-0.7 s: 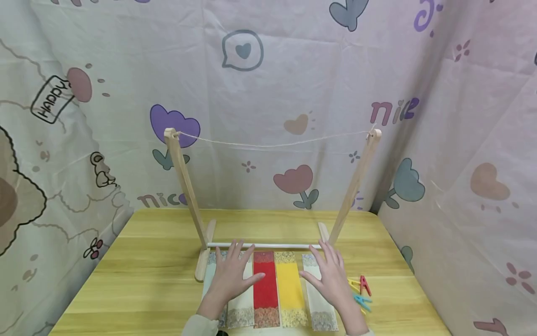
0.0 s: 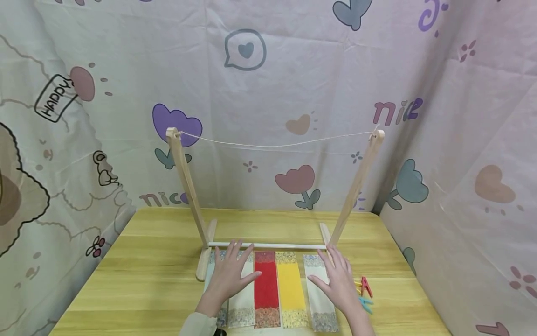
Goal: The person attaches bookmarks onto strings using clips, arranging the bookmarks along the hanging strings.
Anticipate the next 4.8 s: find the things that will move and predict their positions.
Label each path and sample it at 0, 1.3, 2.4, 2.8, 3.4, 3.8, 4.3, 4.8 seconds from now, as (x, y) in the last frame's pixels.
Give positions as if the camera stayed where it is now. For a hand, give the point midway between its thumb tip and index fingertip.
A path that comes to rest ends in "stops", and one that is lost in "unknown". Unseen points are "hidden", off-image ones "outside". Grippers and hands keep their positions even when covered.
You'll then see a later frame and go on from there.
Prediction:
light blue clothespin: (366, 301) (366, 301) (366, 301) (366, 301) (366, 301) (334, 285) (332, 284) (329, 283)
left hand: (251, 261) (236, 268) (222, 274) stops
right hand: (309, 266) (332, 284) (336, 295) (337, 297) (336, 297) (334, 298) (336, 301) (337, 301)

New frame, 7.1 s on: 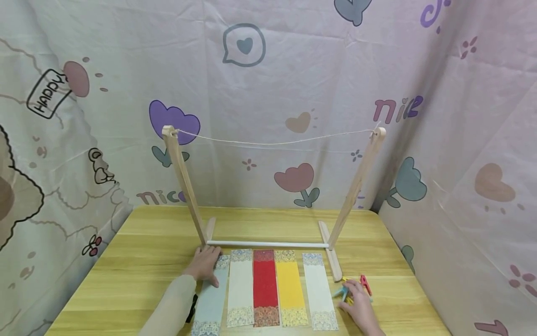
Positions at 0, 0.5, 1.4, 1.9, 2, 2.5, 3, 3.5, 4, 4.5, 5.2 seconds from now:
gray-green bookmark with blue patterned ends: (212, 295) (211, 295) (215, 290) (215, 286) (215, 285) (215, 279) (218, 270) (218, 263) (220, 257) (222, 250) (223, 239)
light blue clothespin: (341, 292) (341, 290) (348, 283) (348, 277) (348, 276) (345, 272) (343, 269) (336, 261) (333, 256) (326, 249) (318, 238)
left hand: (214, 274) (216, 270) (213, 255) (214, 253) (212, 252) (210, 246) (211, 238) (209, 231) (207, 227) (208, 222) (204, 214)
right hand: (336, 298) (335, 296) (340, 285) (342, 280) (342, 279) (340, 276) (337, 272) (330, 268) (328, 261) (323, 255) (317, 241)

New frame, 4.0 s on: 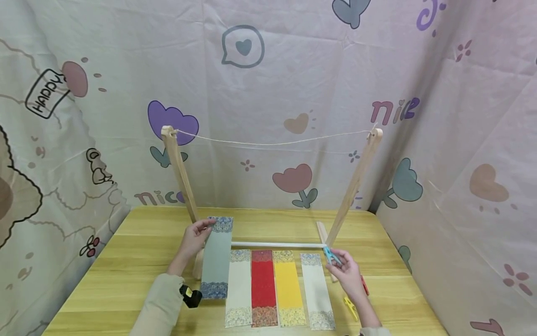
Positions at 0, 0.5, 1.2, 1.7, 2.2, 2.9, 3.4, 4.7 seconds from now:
gray-green bookmark with blue patterned ends: (218, 257) (221, 250) (222, 239) (222, 234) (222, 227) (222, 220) (219, 214) (221, 203)
light blue clothespin: (331, 256) (324, 249) (316, 237) (308, 226) (301, 215) (284, 192) (270, 176) (231, 135)
left hand: (206, 227) (207, 222) (203, 214) (203, 209) (204, 203) (201, 195) (198, 191) (198, 180)
right hand: (326, 261) (321, 255) (315, 241) (308, 228) (302, 215) (286, 192) (273, 176) (234, 132)

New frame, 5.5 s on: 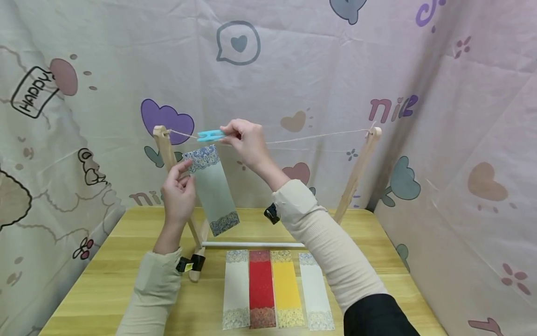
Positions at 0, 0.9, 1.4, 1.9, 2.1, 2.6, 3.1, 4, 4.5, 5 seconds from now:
gray-green bookmark with blue patterned ends: (213, 191) (201, 185) (199, 184) (198, 187) (200, 187) (196, 188) (200, 191) (201, 187) stops
light blue clothespin: (211, 136) (204, 139) (205, 143) (204, 146) (204, 143) (200, 147) stops
left hand: (184, 167) (175, 160) (172, 160) (173, 162) (174, 163) (172, 164) (173, 166) (186, 174) (201, 184) (205, 194)
right hand: (213, 134) (206, 133) (205, 136) (199, 134) (201, 133) (212, 139) (225, 142) (261, 156) (285, 171) (295, 185)

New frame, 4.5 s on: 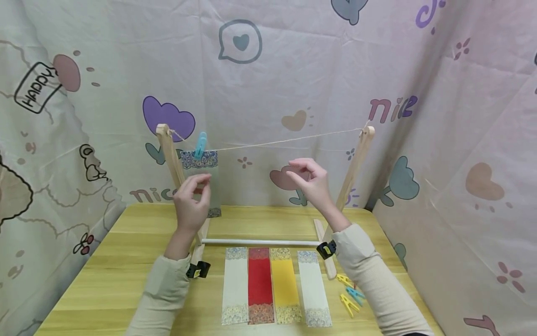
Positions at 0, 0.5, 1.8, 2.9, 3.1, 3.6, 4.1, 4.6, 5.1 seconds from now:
left hand: (201, 181) (205, 191) (221, 216) (227, 230) (227, 232) (230, 238) (230, 244) (230, 248) (229, 255)
right hand: (284, 169) (294, 183) (317, 217) (327, 246) (328, 251) (330, 261) (333, 268) (336, 276) (334, 280)

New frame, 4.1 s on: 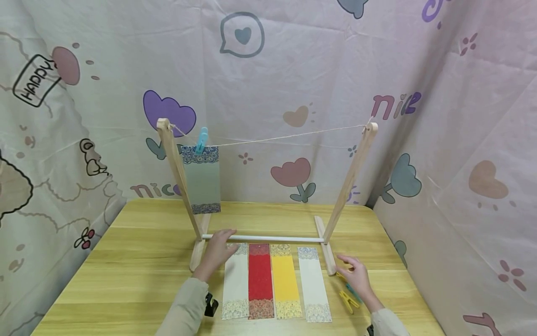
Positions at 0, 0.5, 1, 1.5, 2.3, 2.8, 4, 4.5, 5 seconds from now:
yellow clothespin: (344, 275) (344, 275) (344, 275) (344, 274) (343, 274) (343, 273) (343, 273) (346, 271) (352, 266)
left hand: (231, 241) (230, 245) (230, 252) (229, 256) (229, 264) (229, 266) (223, 270) (226, 267) (227, 264)
right hand: (333, 266) (336, 273) (335, 277) (334, 278) (336, 277) (337, 277) (339, 276) (341, 273) (346, 267)

